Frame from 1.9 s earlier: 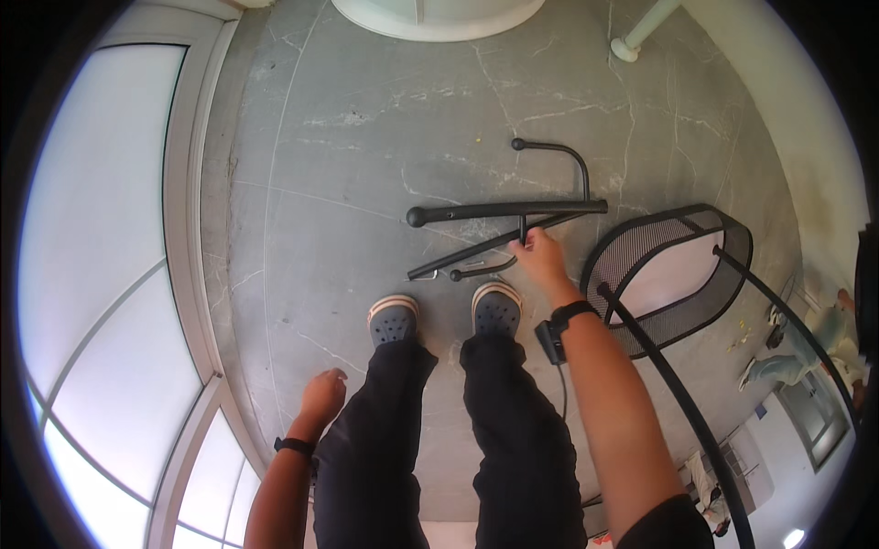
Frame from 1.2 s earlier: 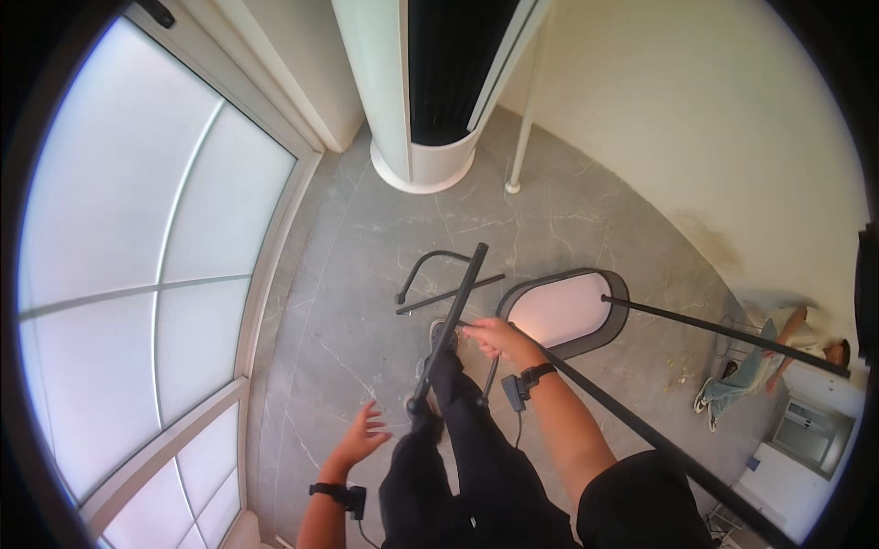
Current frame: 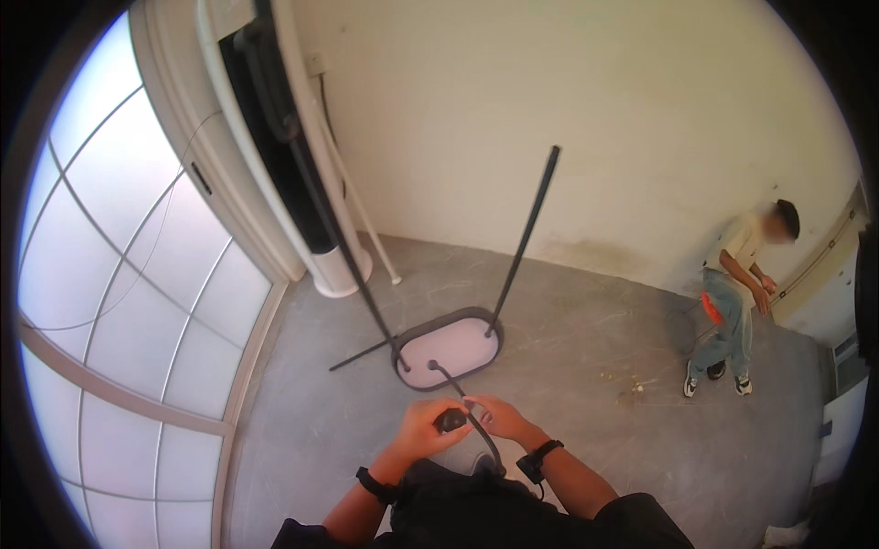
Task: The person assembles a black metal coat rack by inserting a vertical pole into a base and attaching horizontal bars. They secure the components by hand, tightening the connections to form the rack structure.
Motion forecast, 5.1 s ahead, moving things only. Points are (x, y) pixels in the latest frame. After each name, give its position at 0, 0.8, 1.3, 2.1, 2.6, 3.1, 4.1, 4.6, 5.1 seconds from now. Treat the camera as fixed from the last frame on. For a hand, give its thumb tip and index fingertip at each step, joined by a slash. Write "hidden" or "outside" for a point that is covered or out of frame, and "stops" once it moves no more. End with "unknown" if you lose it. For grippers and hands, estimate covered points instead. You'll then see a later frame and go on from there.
black pole section with two hooks: (453, 417) (665, 176) (605, 111) (555, 77) (554, 74) (560, 73) (541, 72) (533, 76) (529, 87)
left hand: (467, 426)/(462, 412) (563, 185)/(550, 164) (546, 187)/(542, 172) (549, 168)/(539, 156) (553, 152)/(539, 143) (552, 148)/(539, 140) (546, 148)/(537, 139) (542, 150)/(535, 138) (539, 151)/(535, 142)
right hand: (477, 425)/(466, 402) (619, 194)/(620, 188) (574, 138)/(572, 136) (549, 124)/(544, 117) (546, 124)/(543, 117) (544, 122)/(544, 115) (546, 134)/(541, 120) (544, 132)/(542, 110) (575, 121)/(574, 117)

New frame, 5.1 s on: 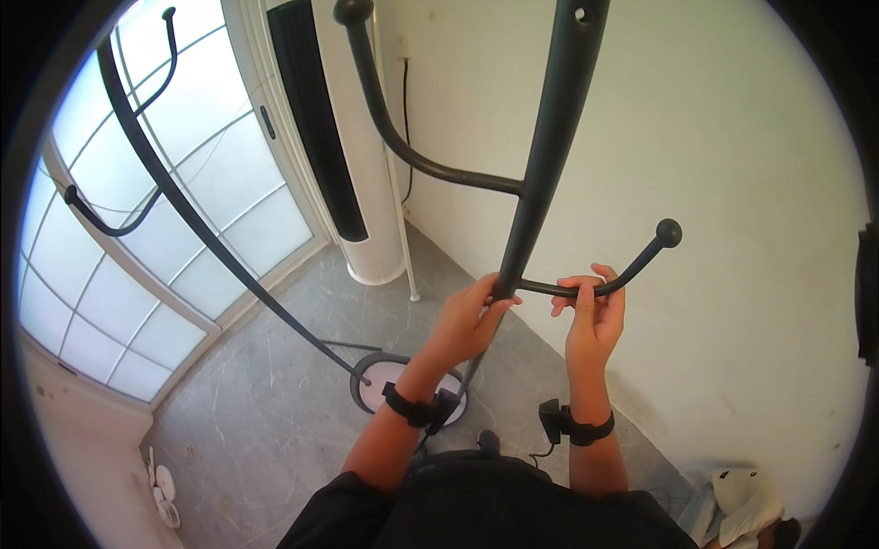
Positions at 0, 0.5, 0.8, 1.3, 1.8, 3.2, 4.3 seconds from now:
black pole section with two hooks: (537, 188) (501, 171) (550, 166) (539, 153) (530, 178) (523, 183) (526, 174)
left hand: (504, 297)/(511, 279) (514, 284)/(498, 265) (516, 285)/(502, 273) (522, 284)/(510, 285) (519, 291)/(514, 299) (502, 291)/(489, 264) (495, 295)/(505, 262)
right hand: (584, 284)/(591, 273) (542, 315)/(557, 313) (523, 333)/(546, 322) (467, 345)/(460, 326) (549, 218)/(532, 198) (519, 259)/(527, 234) (508, 325)/(526, 333)

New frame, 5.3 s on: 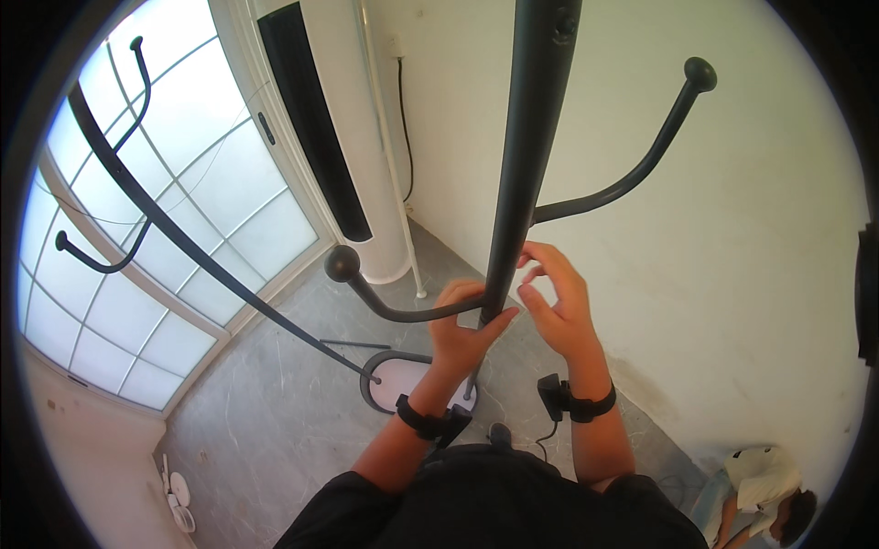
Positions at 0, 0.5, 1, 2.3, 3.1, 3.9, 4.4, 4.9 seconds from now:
black pole section with two hooks: (515, 213) (511, 251) (502, 208) (508, 195) (505, 201) (516, 209) (518, 224) (503, 235)
left hand: (510, 309)/(491, 291) (491, 322)/(487, 300) (491, 296)/(490, 276) (502, 306)/(502, 283) (496, 317)/(496, 300) (497, 325)/(476, 286) (465, 311)/(475, 290) (444, 284)/(472, 295)
right hand: (523, 284)/(521, 248) (480, 297)/(501, 271) (549, 253)/(561, 236) (440, 356)/(445, 326) (514, 306)/(508, 298) (508, 277)/(492, 264) (496, 283)/(493, 271) (482, 284)/(487, 272)

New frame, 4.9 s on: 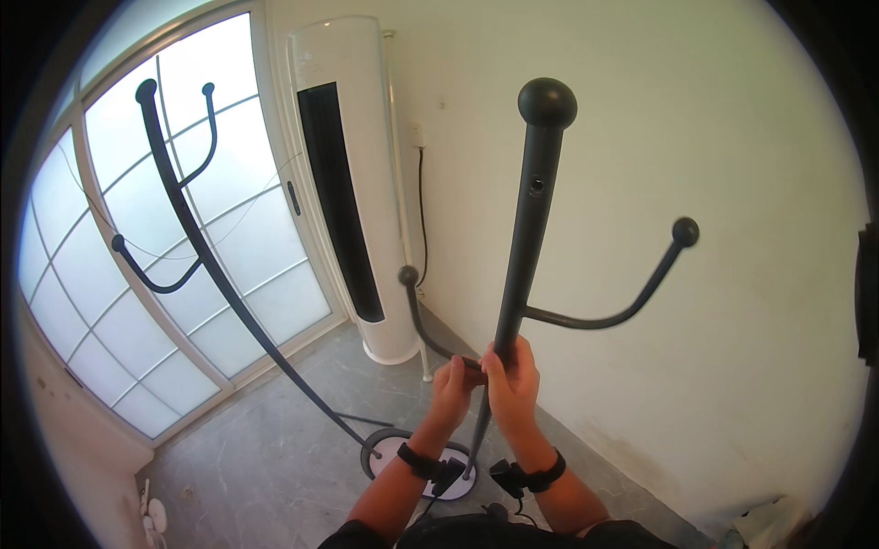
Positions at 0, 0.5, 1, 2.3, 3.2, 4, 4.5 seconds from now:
black pole section with two hooks: (512, 309) (520, 305) (534, 308) (515, 322) (513, 358) stops
left hand: (452, 356)/(480, 367) (484, 330)/(512, 346) (499, 350)/(520, 372) (484, 373)/(503, 385) outside (192, 464)/(187, 453) (125, 394)/(123, 384)
right hand: (490, 353)/(494, 342) (482, 334)/(495, 353) (496, 329)/(500, 343) (496, 344)/(501, 335) (447, 463)/(455, 465) (198, 485)/(207, 490) (136, 441)/(133, 440)

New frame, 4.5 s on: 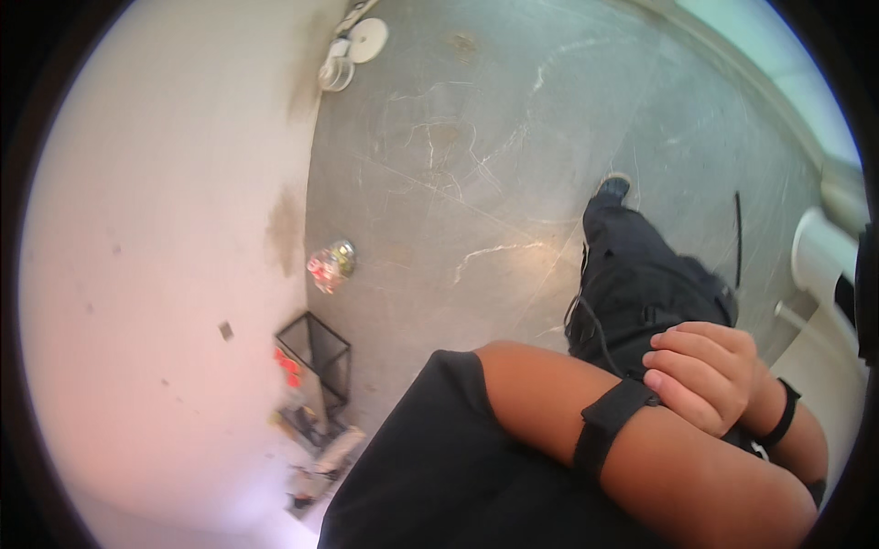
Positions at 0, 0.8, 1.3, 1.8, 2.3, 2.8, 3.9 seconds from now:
straight black crossbar: (739, 240) (739, 240) (739, 240) (739, 240) (739, 240) (738, 243) (756, 195)
silver bolt with hex key: hidden hidden hidden (719, 239) (720, 236) (720, 234) (684, 364)
right hand: (659, 385)/(651, 366) (807, 294)/(813, 264) (733, 283)/(729, 283) (717, 247)/(717, 248) (718, 231)/(722, 230) (719, 240)/(720, 240) (687, 366)/(684, 365)

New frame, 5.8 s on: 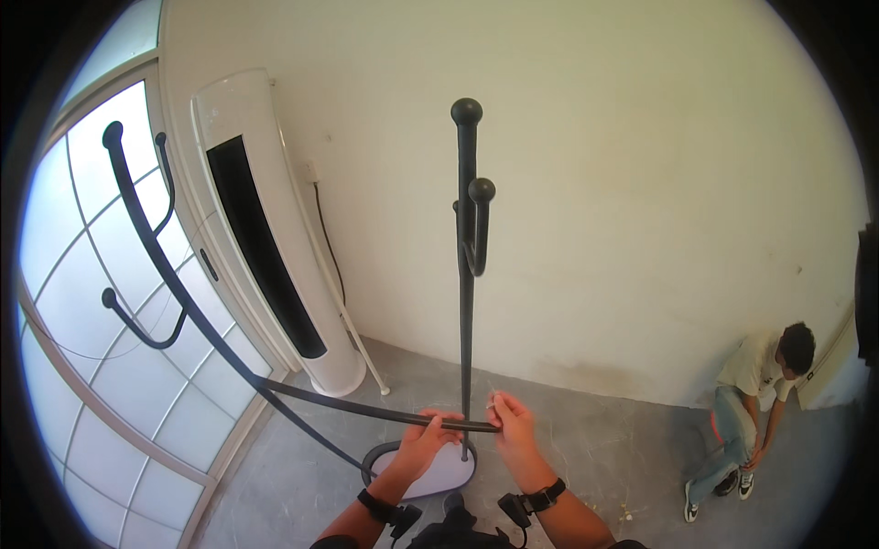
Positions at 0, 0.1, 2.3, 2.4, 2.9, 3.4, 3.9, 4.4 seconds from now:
straight black crossbar: (378, 412) (372, 401) (337, 177) (342, 173) (343, 184) (330, 181) stops
silver bolt with hex key: (493, 398) (492, 388) (590, 232) (559, 215) (487, 186) (482, 177) stops
left hand: (436, 422)/(442, 419) (437, 410)/(444, 408) (358, 213)/(355, 225) (363, 195)/(363, 209) (354, 168)/(372, 179) (354, 167)/(366, 175) (356, 172)/(373, 178) (361, 169)/(376, 176)
right hand: (502, 399)/(494, 397) (500, 389)/(493, 387) (607, 241)/(606, 234) (577, 223)/(575, 215) (499, 189)/(496, 183) (494, 183)/(489, 176) (486, 186)/(483, 179) (483, 184)/(478, 177)

